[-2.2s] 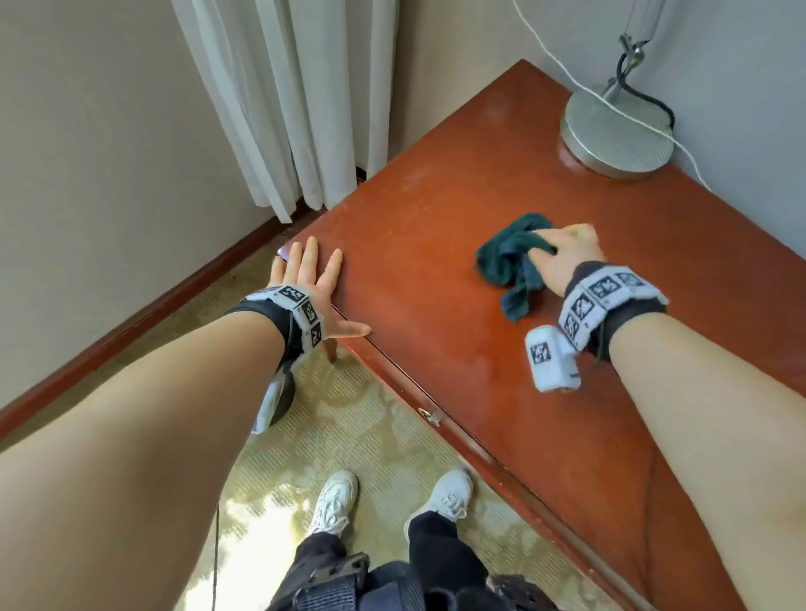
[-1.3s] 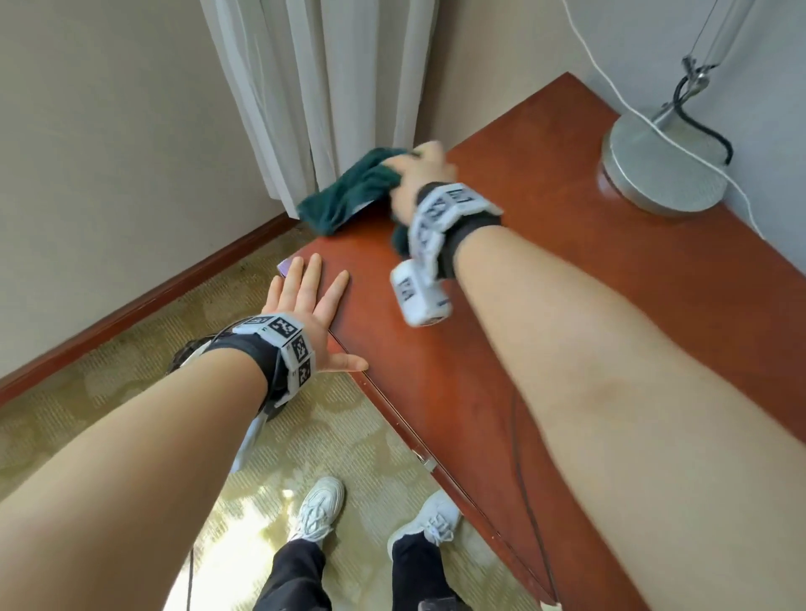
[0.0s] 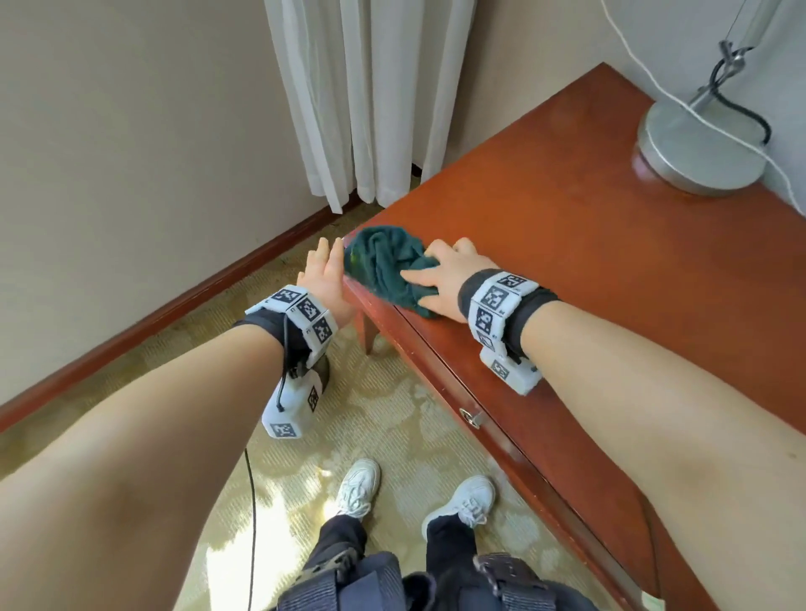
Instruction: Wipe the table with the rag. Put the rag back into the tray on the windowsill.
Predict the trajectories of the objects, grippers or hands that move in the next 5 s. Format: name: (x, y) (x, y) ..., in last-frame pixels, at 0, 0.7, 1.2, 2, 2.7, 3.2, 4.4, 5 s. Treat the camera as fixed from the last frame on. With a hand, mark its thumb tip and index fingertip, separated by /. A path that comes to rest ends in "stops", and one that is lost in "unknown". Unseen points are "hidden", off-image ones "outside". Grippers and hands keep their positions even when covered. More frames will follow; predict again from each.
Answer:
dark green rag: (389, 263) (474, 394) (549, 457) (722, 456) outside (727, 514) (118, 402) outside
left hand: (360, 301)/(336, 238) (454, 335)/(457, 289) (543, 421)/(556, 366) (612, 523)/(617, 441) (732, 565)/(717, 455) (711, 587)/(722, 454) outside outside
right hand: (416, 292)/(398, 273) (531, 446)/(497, 419) (611, 509)/(621, 444) (754, 516)/(782, 478) outside (804, 569)/(789, 503) outside unknown

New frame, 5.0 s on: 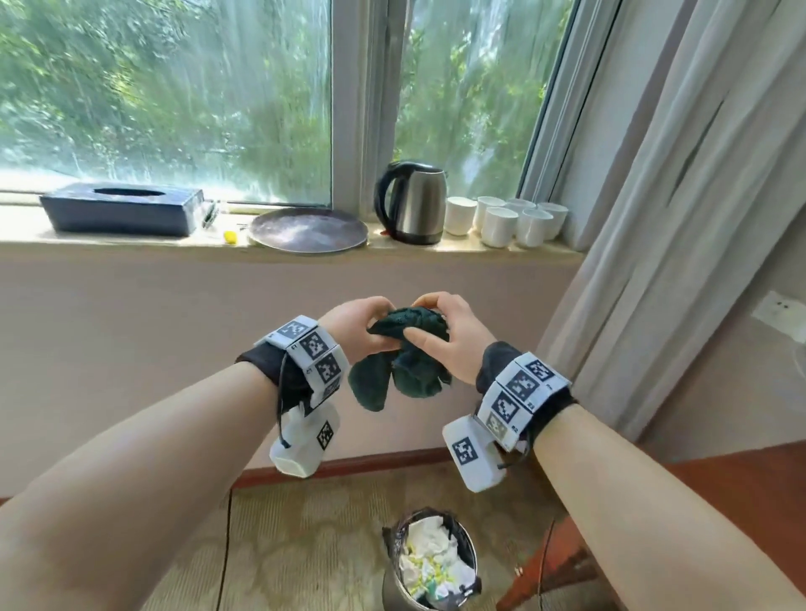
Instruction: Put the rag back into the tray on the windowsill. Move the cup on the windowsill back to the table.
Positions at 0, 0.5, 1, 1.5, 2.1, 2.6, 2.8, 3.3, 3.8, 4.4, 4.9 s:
dark green rag: (403, 353) (358, 247) (321, 215) (315, 234) stops
white cup: (499, 227) (499, 227) (499, 227) (499, 227) (499, 227) (499, 227) (499, 227) (504, 227) (525, 224) (627, 327) (742, 426)
white cup: (533, 227) (533, 227) (533, 227) (533, 227) (533, 227) (533, 227) (533, 227) (533, 228) (579, 241) (725, 392) outside
left hand: (403, 339)/(398, 321) (362, 225)/(357, 215) (321, 192)/(315, 185) (315, 212)/(312, 202) (441, 211)/(443, 200) (503, 228)/(498, 198) (505, 229)/(498, 201) (513, 227)/(502, 203) (535, 228)/(524, 203) (643, 337)/(637, 301) (768, 444)/(742, 399)
right hand: (407, 330)/(411, 307) (367, 223)/(371, 207) (327, 193)/(334, 184) (333, 210)/(334, 208) (473, 243)/(469, 247) (546, 237)/(557, 219) (536, 227)/(556, 205) (521, 222)/(549, 201) (565, 236)/(598, 202) (700, 373)/(757, 337) outside

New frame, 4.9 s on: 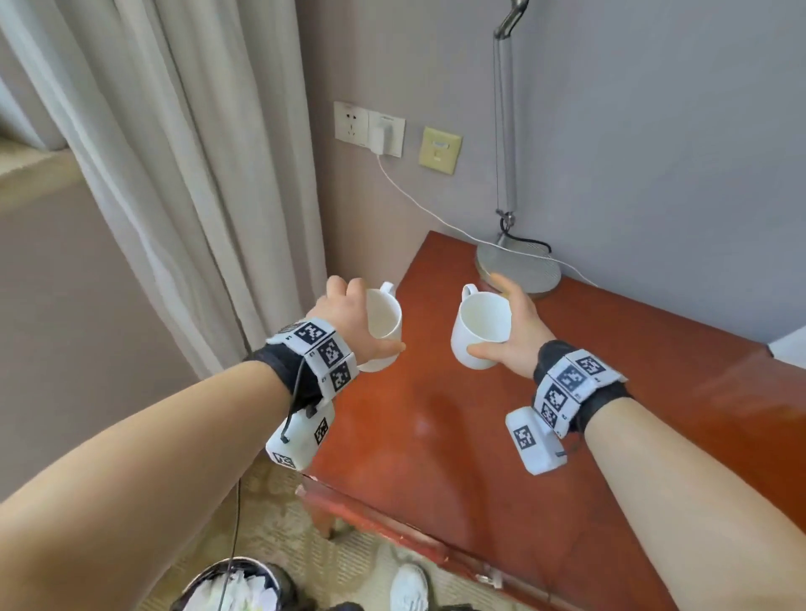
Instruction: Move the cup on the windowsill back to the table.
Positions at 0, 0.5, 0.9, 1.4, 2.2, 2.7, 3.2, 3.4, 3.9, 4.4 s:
white cup: (378, 328) (460, 300) (465, 295) (468, 286) stops
white cup: (481, 329) (510, 309) (507, 296) (510, 294) stops
left hand: (403, 343)/(363, 293) (483, 310)/(444, 278) (487, 307)/(455, 261) (477, 301)/(470, 258) (418, 291)/(405, 225) outside outside outside outside outside
right hand: (469, 349)/(491, 277) (502, 321)/(516, 271) (502, 314)/(511, 263) (505, 306)/(516, 260) (459, 297)/(475, 232) (45, 331)/(41, 236) outside outside outside outside

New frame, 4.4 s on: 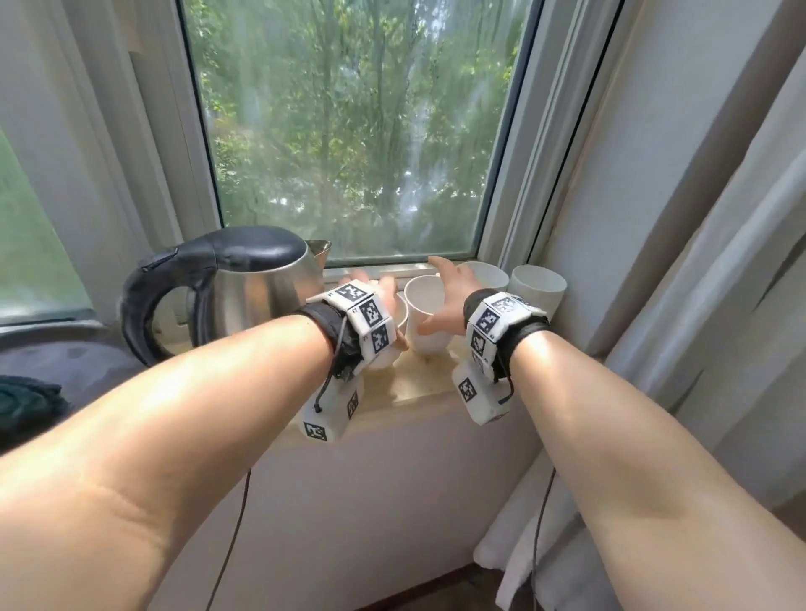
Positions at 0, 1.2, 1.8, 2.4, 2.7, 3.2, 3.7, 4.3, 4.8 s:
white cup: (388, 330) outside outside outside outside outside outside stops
white cup: (427, 312) outside outside outside outside outside outside hidden hidden
left hand: (412, 350)/(388, 290) outside outside outside outside outside outside outside/(479, 596) (490, 450)/(461, 358)
right hand: (418, 330)/(431, 258) outside unknown

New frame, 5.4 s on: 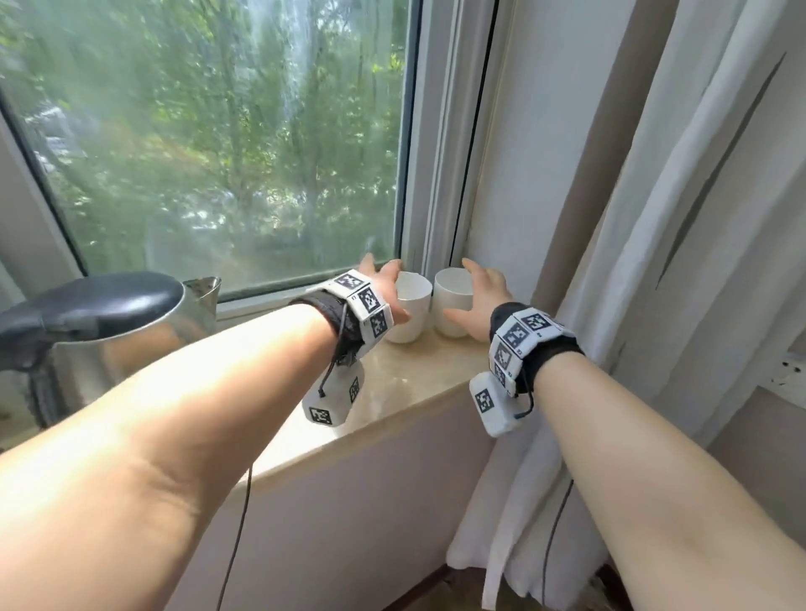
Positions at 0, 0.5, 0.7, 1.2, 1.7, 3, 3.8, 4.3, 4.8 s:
white cup: (408, 306) (412, 308) (414, 309) (405, 316) (414, 337) outside outside outside outside
white cup: (453, 301) (452, 301) (454, 302) (455, 304) (512, 332) outside outside outside outside
left hand: (408, 320)/(397, 261) (427, 322)/(406, 272) (430, 316)/(411, 271) (412, 333)/(406, 281) (460, 375)/(418, 298) outside outside outside outside
right hand: (445, 311)/(465, 262) (439, 303)/(465, 264) (438, 296)/(468, 262) (437, 304)/(467, 259) (510, 349)/(533, 267) outside outside outside outside

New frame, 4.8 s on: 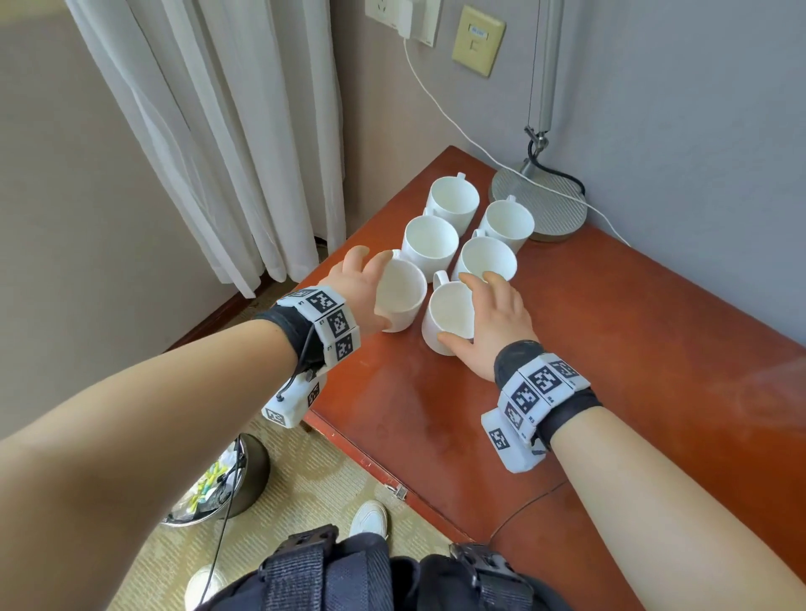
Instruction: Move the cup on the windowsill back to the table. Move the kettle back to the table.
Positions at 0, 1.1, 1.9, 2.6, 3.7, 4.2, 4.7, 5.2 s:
steel electric kettle with black handle: outside outside outside outside outside outside outside (477, 267)
left hand: (388, 323)/(385, 247) outside outside outside outside outside outside (485, 252)/(479, 47)
right hand: (439, 331)/(463, 271) outside outside outside outside outside outside (655, 295)/(678, 156)

